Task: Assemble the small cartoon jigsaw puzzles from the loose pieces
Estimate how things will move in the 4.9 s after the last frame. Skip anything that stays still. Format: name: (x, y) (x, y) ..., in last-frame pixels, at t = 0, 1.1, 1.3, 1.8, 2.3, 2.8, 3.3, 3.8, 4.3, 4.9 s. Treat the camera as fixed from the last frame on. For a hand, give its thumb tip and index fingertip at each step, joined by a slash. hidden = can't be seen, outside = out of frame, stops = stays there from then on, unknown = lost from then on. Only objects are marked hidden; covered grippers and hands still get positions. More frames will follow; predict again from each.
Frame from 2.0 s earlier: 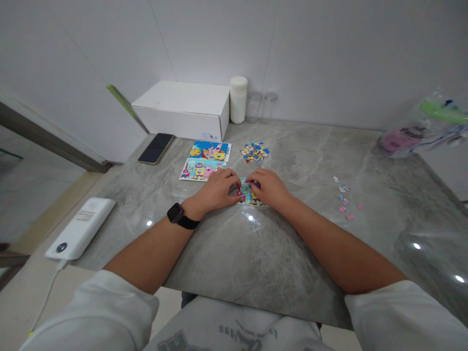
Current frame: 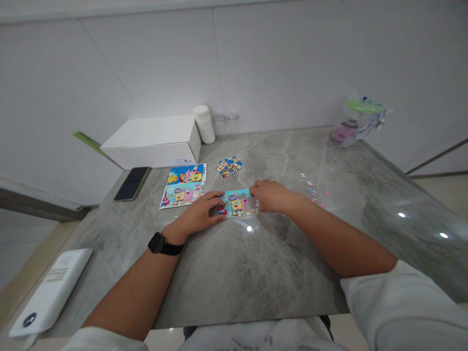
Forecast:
pale multicolored jigsaw piece: (315, 193) (315, 193) (315, 193) (315, 193) (314, 193) (295, 175) (245, 162) (246, 173) (243, 180) (245, 192)
left hand: (225, 218)/(227, 208) (216, 195)/(212, 205) (217, 195)/(213, 205) (216, 195)/(212, 204) (213, 193)/(210, 203) (211, 192)/(210, 202) (237, 193)/(235, 204) (241, 211)/(244, 208) (241, 214)/(245, 211) (243, 218)/(249, 212)
right hand: (260, 208)/(253, 197) (313, 152)/(313, 146) (331, 168)/(329, 165) (317, 191)/(315, 186) (317, 196)/(317, 194) (294, 177)/(294, 176) (243, 165)/(247, 162) (245, 173)/(248, 170) (242, 181)/(245, 179) (247, 193)/(244, 194)

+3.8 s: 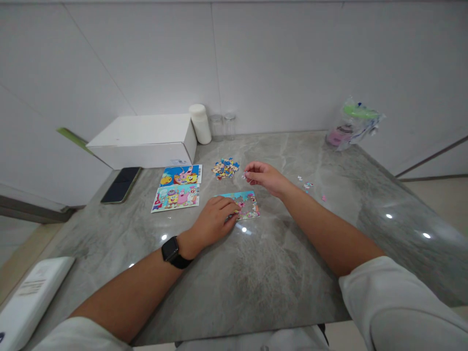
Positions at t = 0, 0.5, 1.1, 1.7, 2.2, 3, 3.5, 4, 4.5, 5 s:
pale multicolored jigsaw piece: (244, 176) (239, 184) (241, 196) (241, 199) (241, 199) (241, 199) hidden hidden hidden hidden
left hand: (238, 216)/(241, 213) (237, 219)/(242, 215) (240, 222)/(245, 216) (240, 223)/(245, 216) (239, 223)/(244, 216) (239, 223)/(245, 216) (240, 220)/(243, 215) (237, 213)/(236, 213) (230, 205)/(231, 208) (227, 203)/(230, 190)
right hand: (243, 177)/(245, 173) (239, 184)/(242, 182) (244, 196)/(241, 197) (243, 197)/(240, 197) (242, 198)/(240, 197) (245, 187)/(245, 187) (321, 135)/(318, 135) (326, 196)/(323, 196) stops

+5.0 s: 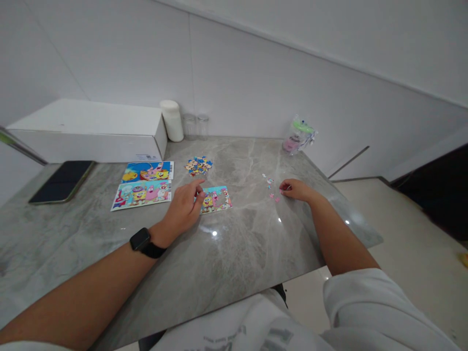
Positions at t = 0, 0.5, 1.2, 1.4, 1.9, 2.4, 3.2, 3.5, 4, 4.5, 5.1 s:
pink jigsaw piece: (282, 191) (264, 174) (208, 188) (207, 191) (209, 187) (215, 186) (211, 191) (212, 194) (216, 196) stops
left hand: (203, 194)/(205, 182) (200, 190)/(202, 179) (204, 191)/(202, 193) (202, 190)/(201, 195) (202, 192)/(201, 197) (205, 191)/(204, 195) (209, 197)/(207, 203) (209, 197)/(206, 203) (208, 205)/(211, 204) (211, 209)/(213, 208) (212, 210)/(214, 209)
right hand: (282, 192)/(281, 191) (266, 175)/(265, 174) (209, 190)/(211, 190) (208, 194)/(210, 191) (210, 190)/(212, 186) (215, 191)/(214, 183) (212, 194)/(211, 188) (211, 196)/(211, 191) (219, 199)/(217, 196) (219, 200)/(215, 199) (218, 200)/(214, 199)

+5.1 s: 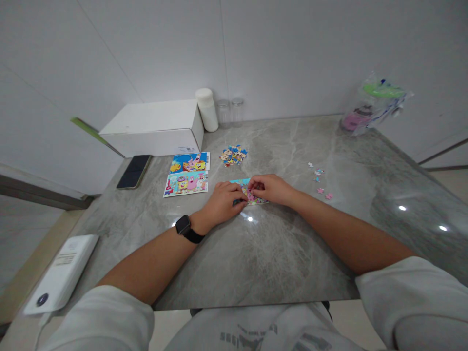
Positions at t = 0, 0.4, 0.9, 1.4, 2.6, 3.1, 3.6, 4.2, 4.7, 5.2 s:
pink jigsaw piece: (249, 193) (257, 190) (258, 191) (258, 188) (253, 186) (253, 189) stops
left hand: (246, 203)/(248, 202) (246, 203)/(247, 202) (246, 203)/(247, 202) (246, 203)/(247, 202) (252, 209)/(260, 203) (253, 208)/(258, 204) (253, 208)/(257, 204) (252, 208)/(257, 204) (252, 209)/(257, 204) (255, 209)/(259, 201)
right hand: (252, 193)/(248, 192) (260, 190)/(256, 189) (261, 192)/(256, 190) (261, 189)/(257, 188) (255, 186)/(251, 184) (255, 192)/(254, 188) stops

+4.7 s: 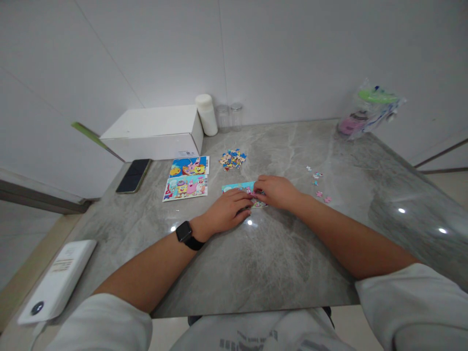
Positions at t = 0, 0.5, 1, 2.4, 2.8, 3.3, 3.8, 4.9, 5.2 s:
white patterned jigsaw piece: (316, 175) (316, 175) (316, 175) (316, 175) (316, 175) (315, 175) (308, 174) (247, 192) (247, 192)
left hand: (252, 213)/(256, 208) (254, 213)/(259, 205) (254, 213)/(259, 205) (254, 212)/(259, 204) (251, 207)/(258, 200) (241, 194)/(244, 191) (240, 193)/(244, 185) (244, 194)/(244, 197) (243, 193)/(243, 196)
right hand: (253, 195)/(256, 193) (256, 195)/(257, 193) (256, 195)/(255, 192) (307, 143)/(303, 147) (319, 165)/(316, 165) (317, 179)/(312, 177) (310, 176)/(305, 175) (248, 193)/(249, 189) (248, 194)/(247, 190)

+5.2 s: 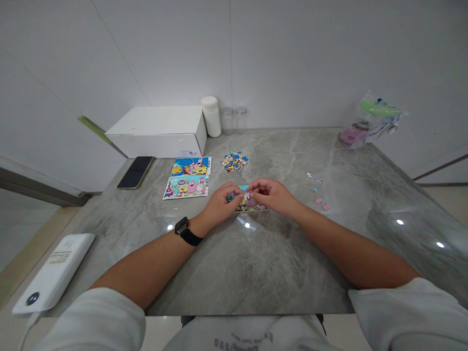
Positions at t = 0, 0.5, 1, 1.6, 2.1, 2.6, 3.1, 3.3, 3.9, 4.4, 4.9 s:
white patterned jigsaw piece: (247, 195) (250, 199) (267, 179) (259, 194) stops
left hand: (243, 195)/(243, 199) (246, 197)/(244, 203) (246, 199)/(247, 198) (250, 208)/(254, 200) (253, 210)/(257, 200) (254, 210)/(258, 199) (255, 209)/(258, 199) (256, 210)/(258, 200) (255, 210)/(257, 200) (251, 206)/(254, 198) (251, 205)/(254, 198)
right hand: (248, 197)/(247, 193) (254, 201)/(250, 198) (270, 181)/(268, 179) (262, 196)/(259, 194) (262, 198)/(258, 195) (265, 196)/(261, 195) (264, 197)/(260, 199) (263, 199)/(260, 200) (298, 162)/(294, 165) (321, 179)/(318, 177) (319, 194)/(315, 190)

